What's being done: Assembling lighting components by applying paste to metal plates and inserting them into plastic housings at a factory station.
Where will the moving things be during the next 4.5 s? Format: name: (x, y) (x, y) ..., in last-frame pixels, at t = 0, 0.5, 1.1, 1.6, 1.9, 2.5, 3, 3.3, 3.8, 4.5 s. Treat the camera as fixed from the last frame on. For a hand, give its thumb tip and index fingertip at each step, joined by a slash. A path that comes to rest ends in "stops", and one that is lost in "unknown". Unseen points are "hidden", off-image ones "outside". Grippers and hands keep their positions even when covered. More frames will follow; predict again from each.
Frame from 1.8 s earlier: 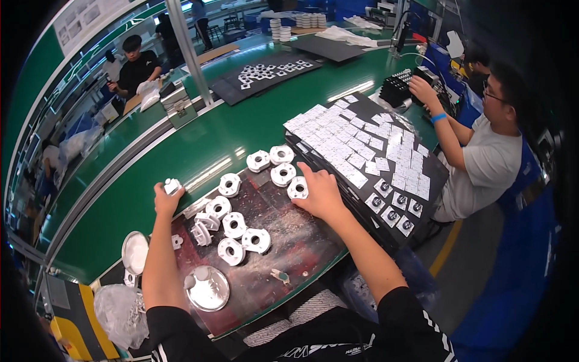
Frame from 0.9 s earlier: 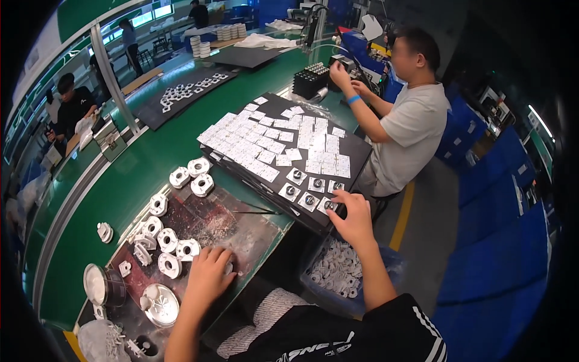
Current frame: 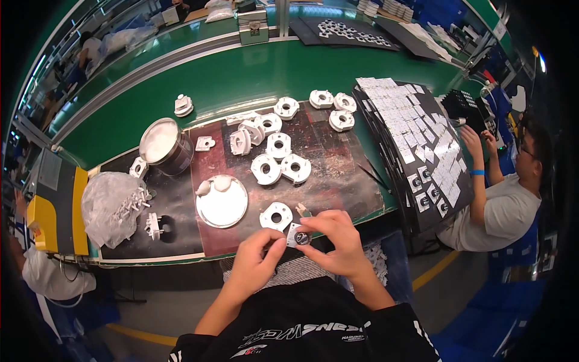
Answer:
white plastic housing: (276, 217) (276, 217) (282, 220) (287, 223) (287, 223) (288, 223) (278, 223) (289, 225) (290, 228) (292, 222)
square metal plate with lens: (299, 236) (296, 237) (303, 222) (291, 222) (291, 221) (291, 222) (283, 221) (286, 221) (291, 220) (298, 218)
small white plastic pin: hidden hidden hidden hidden hidden hidden hidden hidden (140, 192) (236, 176)
left hand: (283, 241)/(277, 239) (285, 241)/(293, 244) (292, 234)/(276, 200) (295, 240)/(280, 210) (295, 239)/(280, 213) (297, 240)/(282, 212) (296, 236)/(279, 212) (299, 232)/(278, 209) (302, 234)/(287, 213) (300, 236)/(279, 210)
right hand: (303, 246)/(306, 220) (295, 253)/(298, 220) (308, 232)/(307, 206) (299, 233)/(295, 215) (296, 233)/(292, 220) (297, 233)/(294, 221) (266, 215)/(261, 201) (159, 202)/(157, 197) (154, 196)/(148, 194) (243, 179)/(236, 170)

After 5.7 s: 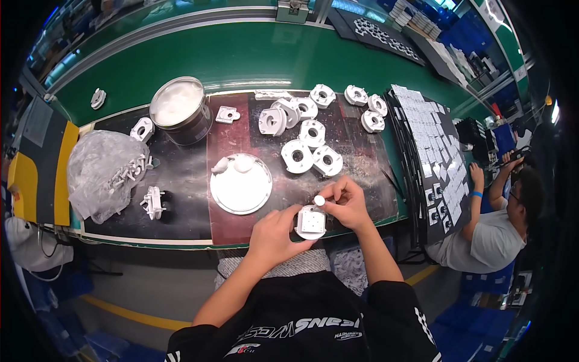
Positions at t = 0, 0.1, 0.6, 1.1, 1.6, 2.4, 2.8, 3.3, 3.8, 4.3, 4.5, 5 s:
white plastic housing: (310, 224) (310, 224) (309, 224) (309, 224) (309, 224) (273, 115) (260, 63) (141, 82) stops
square metal plate with lens: (312, 222) (312, 222) (312, 222) (312, 221) (313, 223) (314, 110) (275, 56) (259, 57) (237, 60) stops
small white plastic pin: (319, 200) (320, 200) (319, 203) (315, 206) (316, 210) (280, 96) (262, 53) (201, 58) (141, 73) stops
white plastic housing: (297, 156) (297, 156) (297, 156) (297, 156) (297, 156) (297, 156) (297, 156) (297, 156) (301, 170) (313, 213) stops
square metal plate with lens: (433, 215) (433, 215) (433, 215) (433, 215) (433, 215) (433, 215) (430, 219) (422, 219) (380, 216) (338, 213) (332, 212) (317, 210)
right hand: (320, 205)/(337, 198) (320, 205)/(337, 198) (317, 207)/(337, 200) (319, 207)/(336, 204) (319, 206)/(321, 200) (404, 212)/(406, 211) (426, 225)/(443, 215) (419, 224)/(433, 213) (377, 223)/(392, 204) (343, 224)/(351, 200) (333, 223)/(344, 194) (327, 223)/(335, 187)

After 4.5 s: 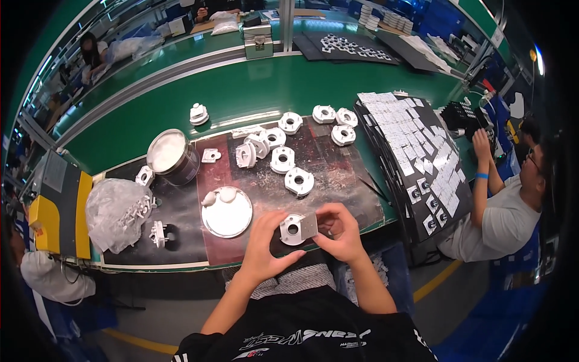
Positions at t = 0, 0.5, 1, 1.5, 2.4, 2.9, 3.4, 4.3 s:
square metal plate with lens: (308, 226) (297, 227) (296, 229) (296, 229) (294, 228) (295, 228) (296, 228) (292, 223)
left hand: (301, 253)/(285, 212) (292, 241)/(286, 218) (296, 241)/(295, 221) (293, 241)/(295, 222) (295, 242)/(299, 225) (286, 256)/(269, 225) (305, 241)/(290, 209) (146, 216)/(140, 211)
right hand: (311, 236)/(316, 208) (308, 237)/(310, 204) (301, 248)/(301, 210) (301, 247)/(300, 220) (301, 247)/(303, 225) (302, 239)/(300, 216) (303, 239)/(301, 226) (301, 232)/(297, 216)

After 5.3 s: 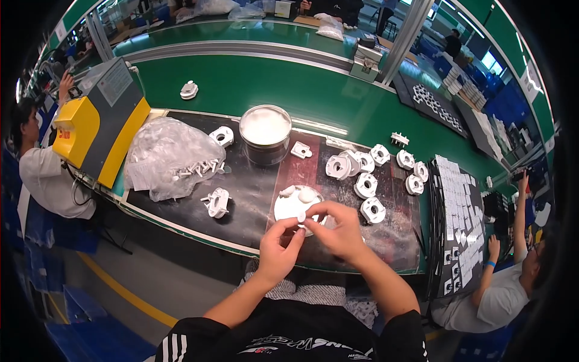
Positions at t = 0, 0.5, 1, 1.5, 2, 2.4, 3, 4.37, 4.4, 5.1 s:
white plastic housing: (351, 244) (352, 244) (352, 244) (352, 244) (352, 244) (352, 244) (350, 248) (353, 256) stops
square metal plate with lens: (353, 245) (353, 245) (353, 245) (353, 245) (353, 245) (353, 245) (350, 247) (353, 255) stops
small white plastic pin: (301, 219) (310, 193) (307, 193) (342, 222) (355, 241) (367, 241) (367, 225) (363, 237) (363, 238) (358, 240)
left hand: (300, 230)/(299, 223) (279, 239)/(281, 235) (279, 239)/(282, 234) (327, 242)/(333, 231) (343, 249)/(348, 247) (351, 255)/(348, 246) (350, 262)/(346, 231) (351, 273)/(353, 240) (351, 273)/(353, 240) (346, 276)/(350, 242)
right hand: (308, 221)/(310, 213) (314, 195)/(314, 189) (312, 194)/(312, 187) (344, 225)/(347, 219) (353, 249)/(361, 238) (363, 247)/(376, 238) (365, 232)/(381, 231) (360, 243)/(382, 241) stops

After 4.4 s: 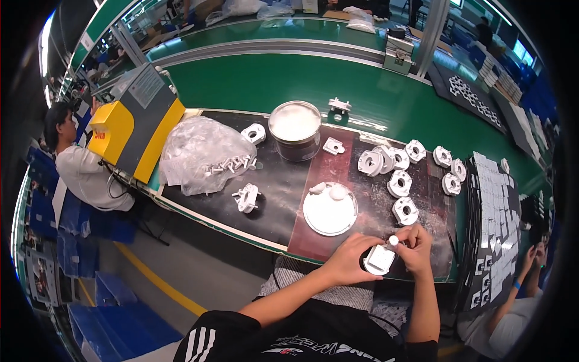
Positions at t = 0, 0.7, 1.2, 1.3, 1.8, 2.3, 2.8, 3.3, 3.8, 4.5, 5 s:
white plastic housing: (379, 260) (378, 261) (379, 262) (379, 262) (380, 263) (382, 264) (308, 154) (230, 92) (220, 90) stops
square metal plate with lens: (382, 259) (376, 260) (377, 261) (377, 262) (376, 264) (377, 263) (295, 158) (230, 97) (227, 94) (220, 88) (220, 88)
small white plastic pin: (394, 240) (388, 242) (387, 244) (387, 244) (384, 252) (385, 252) (296, 139) (229, 90) hidden hidden hidden
white plastic housing: (339, 106) (339, 106) (339, 106) (339, 106) (339, 106) (339, 106) (339, 106) (339, 106) (295, 64) (321, 65) (367, 236)
white plastic housing: (505, 166) (505, 166) (505, 166) (505, 166) (505, 166) (505, 166) (505, 166) (505, 166) (505, 166) (456, 132) (433, 180)
left hand: (378, 277)/(383, 242) (372, 279)/(380, 244) (373, 280)/(380, 245) (372, 280)/(380, 245) (372, 282)/(380, 248) (373, 282)/(381, 248) (303, 183)/(288, 134) (239, 105)/(228, 92) (239, 107)/(250, 89) (257, 133)/(254, 107) (354, 241)/(352, 219)
right hand: (391, 245)/(413, 245) (388, 247)/(409, 246) (387, 248)/(410, 248) (388, 249)/(410, 248) (387, 255)/(387, 247) (396, 256)/(391, 252) (414, 260)/(414, 258) (415, 262)/(414, 263) (436, 229)/(433, 230) (453, 149)/(452, 129) (423, 189)/(429, 168)

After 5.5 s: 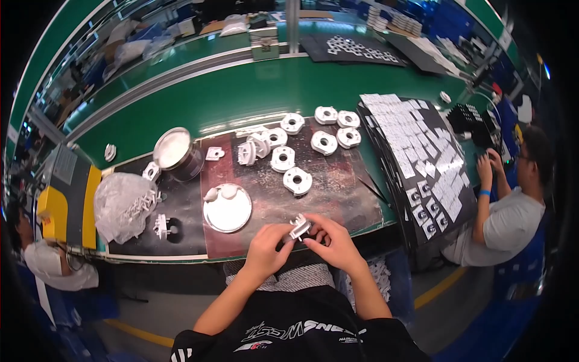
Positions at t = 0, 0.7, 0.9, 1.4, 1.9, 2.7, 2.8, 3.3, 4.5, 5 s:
white plastic housing: (299, 227) (302, 231) (297, 222) (287, 219) (283, 215) (283, 215) (285, 216) (290, 218) (296, 218) (296, 218)
square metal plate with lens: (430, 228) (430, 228) (430, 229) (430, 231) (316, 247) (295, 229) (303, 221) (292, 215) stops
left hand: (291, 240)/(291, 226) (304, 235)/(306, 220) (294, 231)/(303, 219) (286, 239)/(311, 210) (304, 256)/(313, 259) (283, 234)/(286, 236) (285, 232)/(273, 219) (297, 232)/(277, 202) (158, 228)/(153, 220) (147, 210)/(148, 203)
right hand: (308, 239)/(307, 218) (333, 244)/(344, 243) (419, 235)/(428, 231) (429, 236)/(434, 230) (318, 256)/(322, 241) (302, 241)/(297, 225) (303, 235)/(300, 217) (300, 227)/(294, 216) (331, 215)/(329, 207) (329, 212)/(327, 207)

